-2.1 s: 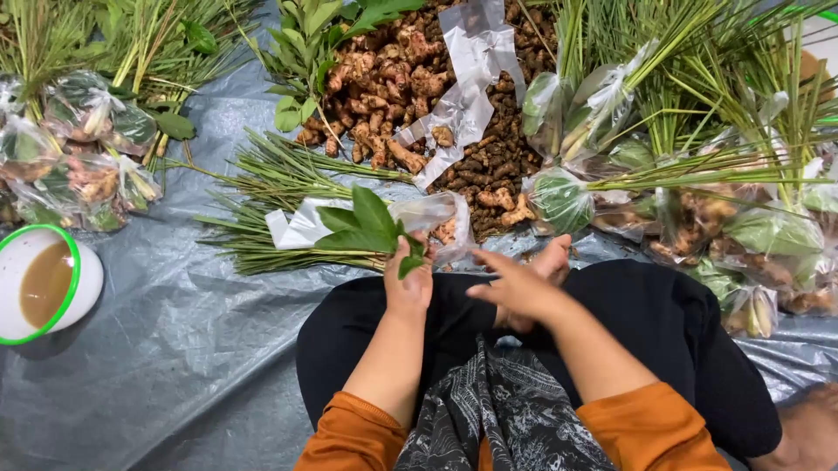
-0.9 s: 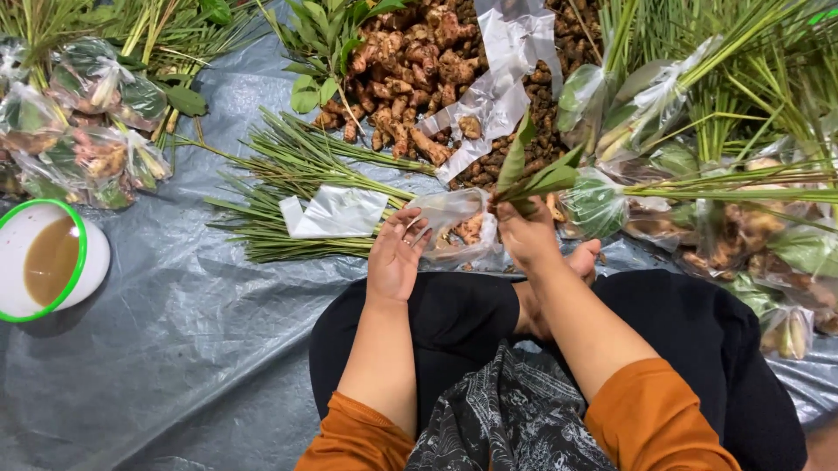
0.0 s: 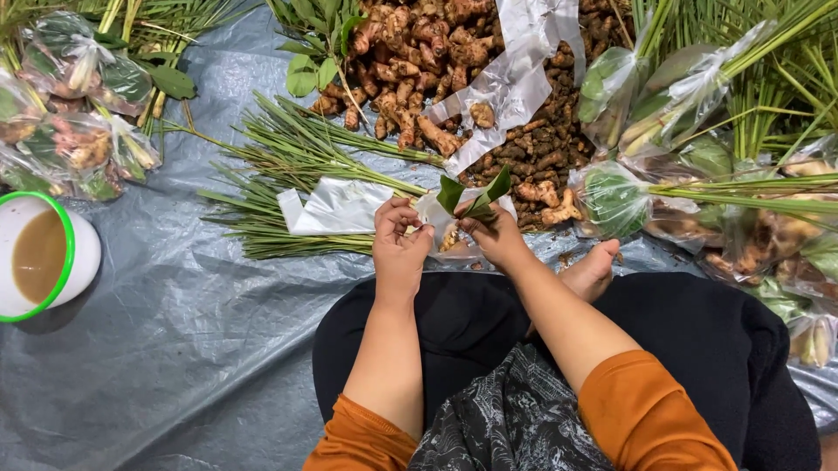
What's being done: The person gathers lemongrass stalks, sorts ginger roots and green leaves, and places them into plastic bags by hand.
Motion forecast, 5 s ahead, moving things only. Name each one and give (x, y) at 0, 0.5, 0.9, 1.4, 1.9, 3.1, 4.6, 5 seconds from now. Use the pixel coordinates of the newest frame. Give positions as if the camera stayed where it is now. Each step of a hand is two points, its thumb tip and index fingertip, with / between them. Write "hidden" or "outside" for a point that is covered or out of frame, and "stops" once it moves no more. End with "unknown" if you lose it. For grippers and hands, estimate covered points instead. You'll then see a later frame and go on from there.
bunch of green leaves: (475, 199) (476, 199) (477, 201) (478, 201) (479, 199) (495, 188) hidden (462, 218)
left hand: (434, 228)/(415, 216) (435, 227)/(415, 228) (430, 231)/(403, 237) (426, 226)/(397, 238) (424, 216)/(407, 204) (404, 189)/(371, 176) (314, 185)/(313, 182) (281, 202)/(284, 203)
right hand: (461, 222)/(459, 211) (461, 222)/(460, 213) (461, 223)/(459, 213) (461, 223)/(460, 213) (464, 224)/(462, 215) (476, 217)/(476, 208) (436, 229)/(431, 215) (355, 239)/(349, 206)

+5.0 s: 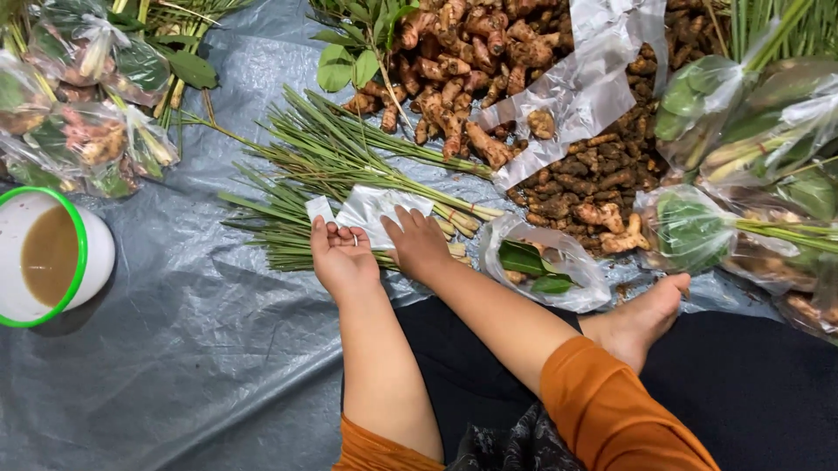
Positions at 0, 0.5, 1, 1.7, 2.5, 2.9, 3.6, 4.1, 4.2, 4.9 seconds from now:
bunch of green leaves: (533, 266) (533, 266) (533, 266) (533, 266) (533, 266) (543, 278) (559, 297) (576, 299) hidden hidden
clear plastic bag with ginger: (542, 266) (542, 266) (542, 266) (542, 266) (542, 266) (542, 266) (617, 332) (616, 338) (636, 368) (647, 353)
folded white plastic bags: (373, 215) (402, 129) (444, 143) stops
bundle of lemongrass stalks: hidden (337, 222) (337, 222) (337, 222) (327, 220) (676, 199) outside (795, 326) (605, 348) (515, 328)
left hand: (316, 218)/(318, 218) (313, 218)/(313, 217) (317, 217)/(318, 217) (311, 219)/(313, 219) (314, 223)/(314, 220) (394, 204)/(393, 196) (503, 254)/(494, 264) (523, 280)/(505, 254) (550, 309)/(524, 289) (516, 263)/(492, 281)
right hand: (390, 253)/(384, 216) (444, 154)/(438, 155) (431, 277)/(413, 232) (443, 234)/(443, 216) (429, 257)/(432, 253) (516, 263)/(513, 236) (687, 276)/(671, 272) (574, 277)/(587, 269) (555, 289)/(558, 277) (619, 265)/(620, 269)

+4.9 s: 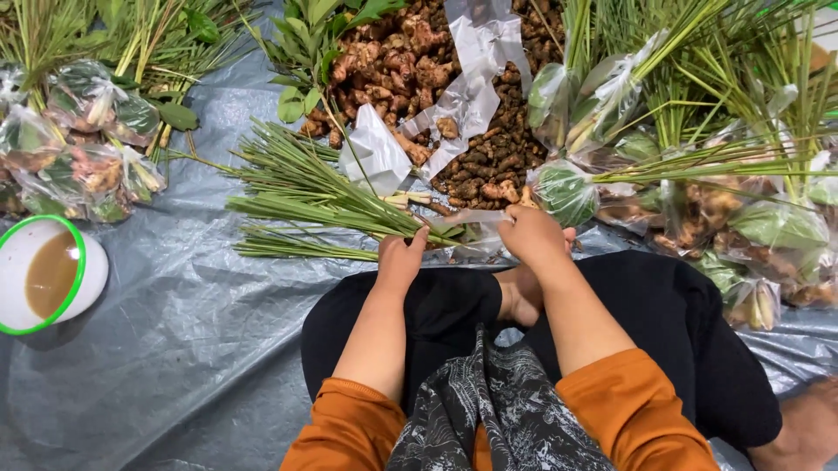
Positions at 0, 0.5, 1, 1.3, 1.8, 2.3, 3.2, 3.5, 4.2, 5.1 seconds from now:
clear plastic bag with ginger: (471, 238) (496, 253) (511, 261) (515, 266) (510, 256) (513, 257) (526, 232) (521, 241) (514, 242) (508, 244)
bundle of lemongrass stalks: (360, 209) (399, 195) (434, 179) (436, 173) (434, 168) (400, 195) (408, 173) (427, 173) (418, 177) (407, 183)
left hand: (418, 225)/(409, 250) (456, 231)/(443, 250) (455, 226)/(462, 227) (471, 234)/(480, 229) (459, 229)/(473, 221) (485, 247)/(490, 221) (484, 229)/(486, 240) (477, 225)/(482, 239) (475, 229)/(481, 235) (472, 249)/(478, 242)
right hand: (503, 224)/(510, 231) (520, 248)/(511, 210) (528, 230)/(522, 219) (500, 240)/(480, 224) (491, 233)/(480, 220) (492, 230)/(492, 212) (564, 394)/(556, 373) (488, 240)/(497, 241) (488, 232)/(490, 237) (480, 239)/(490, 241)

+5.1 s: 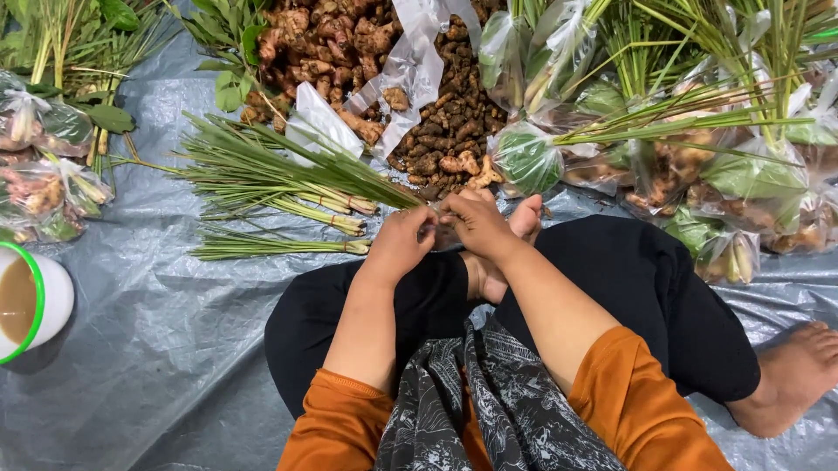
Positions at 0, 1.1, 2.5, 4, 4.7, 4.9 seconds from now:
clear plastic bag with ginger: (445, 232) (431, 225) (498, 250) (648, 57) (648, 87) (648, 87)
bundle of lemongrass stalks: (340, 171) (315, 171) (459, 142) outside outside outside
left hand: (433, 230)/(439, 222) (403, 213)/(404, 219) (509, 221)/(479, 237) (465, 271)/(460, 264) stops
right hand: (438, 219)/(449, 220) (443, 202)/(451, 208) (486, 222)/(482, 198) outside (836, 7)/(831, 9) outside

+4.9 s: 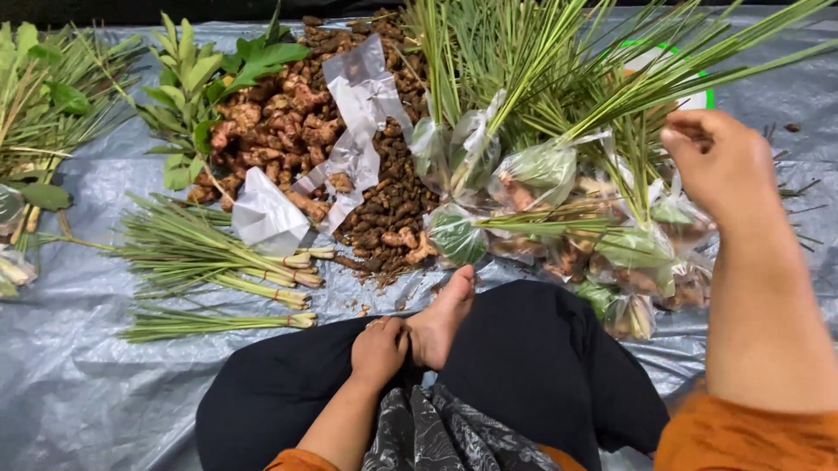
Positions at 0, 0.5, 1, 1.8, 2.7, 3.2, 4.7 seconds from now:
tied bag of herbs and lemongrass: (457, 235) (457, 235) (451, 230) (448, 227) (448, 236) (434, 236) (438, 259)
left hand: (406, 333)/(401, 330) (410, 338)/(405, 334) (406, 333)/(402, 332) (408, 333)/(403, 332) (411, 333)/(406, 332) (409, 333)/(404, 332) (306, 281)/(312, 279)
right hand: (671, 139)/(675, 121) (439, 259)/(434, 254) (462, 225)/(485, 228) (480, 209)/(481, 217) (464, 209)/(472, 209) (441, 230)/(452, 234) (458, 258)/(461, 251)

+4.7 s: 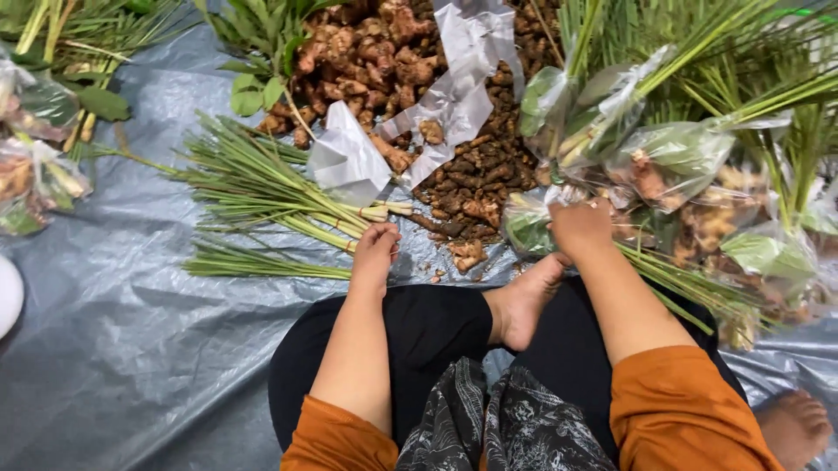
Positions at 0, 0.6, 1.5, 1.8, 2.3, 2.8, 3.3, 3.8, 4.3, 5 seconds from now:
folded white plastic bags: (347, 157) (347, 157) (347, 157) (347, 157) (347, 157) (347, 157) (347, 157) (346, 158) (497, 245) (527, 309)
tied bag of herbs and lemongrass: (534, 224) (540, 210) (534, 203) (543, 205) stops
left hand: (392, 231)/(396, 228) (393, 231)/(397, 228) (397, 232)/(401, 231) (394, 233)/(400, 232) (397, 230)/(401, 229) (375, 226)/(378, 223) (308, 198)/(314, 202) (328, 189)/(328, 189) (443, 217)/(429, 183) (453, 270)/(459, 269)
right hand: (553, 225)/(555, 217) (556, 184)/(562, 191) (545, 223)/(572, 191) (570, 195)/(581, 191) (568, 192)/(593, 173) (525, 220)/(530, 202) (411, 217)/(410, 197) (381, 164)/(374, 153) (490, 261)/(499, 252) (576, 257)/(561, 258)

